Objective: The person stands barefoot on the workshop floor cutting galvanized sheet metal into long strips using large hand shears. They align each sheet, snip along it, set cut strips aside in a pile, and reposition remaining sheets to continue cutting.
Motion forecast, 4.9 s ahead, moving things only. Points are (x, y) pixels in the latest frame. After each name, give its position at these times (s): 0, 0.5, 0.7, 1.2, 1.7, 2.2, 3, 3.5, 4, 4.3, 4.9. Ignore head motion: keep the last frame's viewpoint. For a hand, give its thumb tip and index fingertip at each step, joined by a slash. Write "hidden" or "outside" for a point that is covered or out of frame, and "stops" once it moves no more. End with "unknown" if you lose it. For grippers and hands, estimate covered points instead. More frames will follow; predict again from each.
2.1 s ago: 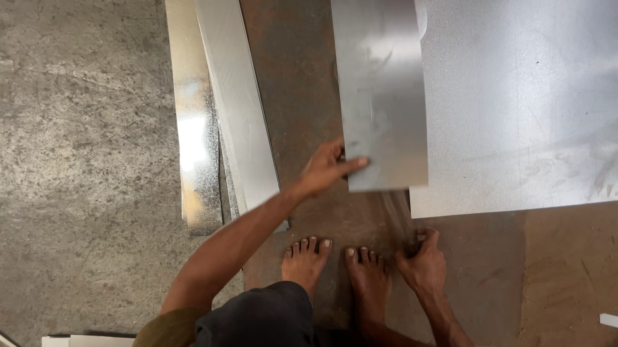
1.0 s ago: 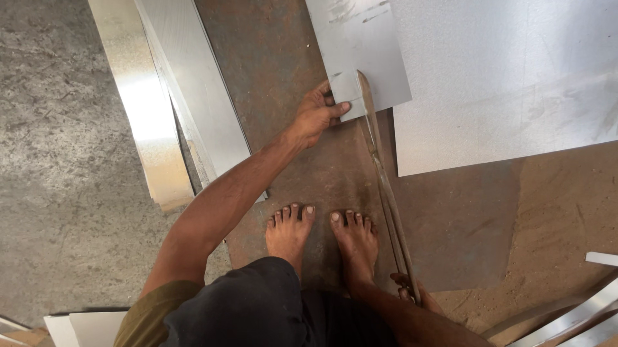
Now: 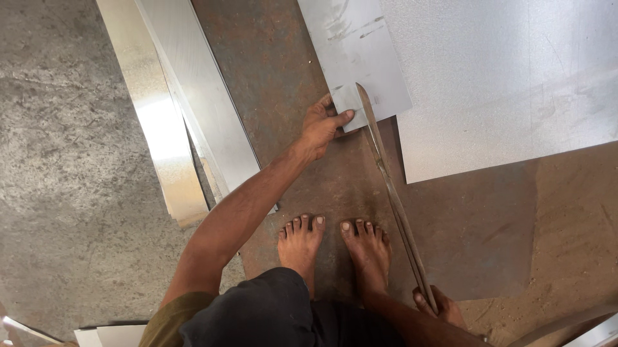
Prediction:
large hand shears: (391, 191) (392, 193) (394, 197) (393, 199) (394, 198) (393, 199) (386, 176) (374, 145) (362, 106) (365, 113) (371, 149)
wide galvanized metal strip: (355, 58) (359, 77) (362, 83) (376, 101) (376, 100) (377, 101) (380, 104) (383, 95) (386, 84) (384, 85) (390, 105)
narrow curled metal strip: hidden hidden hidden (361, 153) (366, 157) (361, 154) (359, 143) (354, 127) (354, 117) (355, 118) (338, 125)
left hand: (352, 113)/(348, 96) (361, 140)/(358, 126) (367, 158)/(365, 146) (379, 198)/(382, 189) (363, 149)/(361, 146) (369, 166)/(368, 163) (373, 178)/(376, 174) (376, 187)/(375, 186) (377, 186)/(384, 182) (377, 181)/(383, 176) (305, 181)/(335, 197)
right hand: (416, 294)/(419, 295) (420, 293)/(422, 286) (417, 294)/(425, 296) (421, 300)/(422, 290) (421, 296)/(428, 291) (418, 286)/(429, 292) (411, 264)/(420, 267) (402, 249)/(407, 237) (398, 209)/(405, 188) (389, 209)/(392, 196) (402, 235)/(413, 236)

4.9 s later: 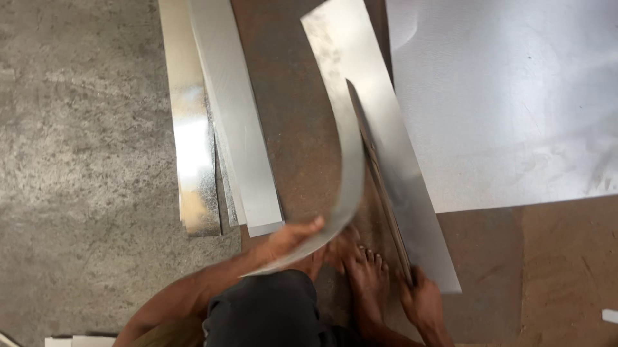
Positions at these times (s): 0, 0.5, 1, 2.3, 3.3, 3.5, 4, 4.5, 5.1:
large hand shears: (379, 183) (395, 204) (393, 204) (377, 181) (366, 176) stops
wide galvanized metal strip: (396, 149) (410, 165) (414, 180) (409, 203) (409, 167) (397, 97) (224, 79) (235, 88) (235, 88)
narrow curled metal strip: (351, 159) (375, 179) (381, 195) (346, 168) hidden hidden hidden hidden hidden
large galvanized metal sheet: (512, 101) (512, 101) (512, 101) (512, 101) (512, 101) (512, 101) (512, 101) (466, 103) (529, 108)
left hand: (316, 206)/(343, 222) (378, 178)/(379, 174) (388, 207)/(386, 202) (348, 159)/(339, 163) (376, 267)/(378, 243) (394, 241)/(384, 201) (249, 149)/(238, 145) (257, 170)/(244, 159) (363, 180)/(358, 178)
right hand: (398, 274)/(408, 276) (423, 305)/(425, 302) (416, 297)/(423, 303) (394, 267)/(408, 265) (443, 243)/(455, 245) (420, 189)/(420, 173) (463, 208)/(476, 208) (487, 208)/(480, 213) (443, 234)/(444, 237)

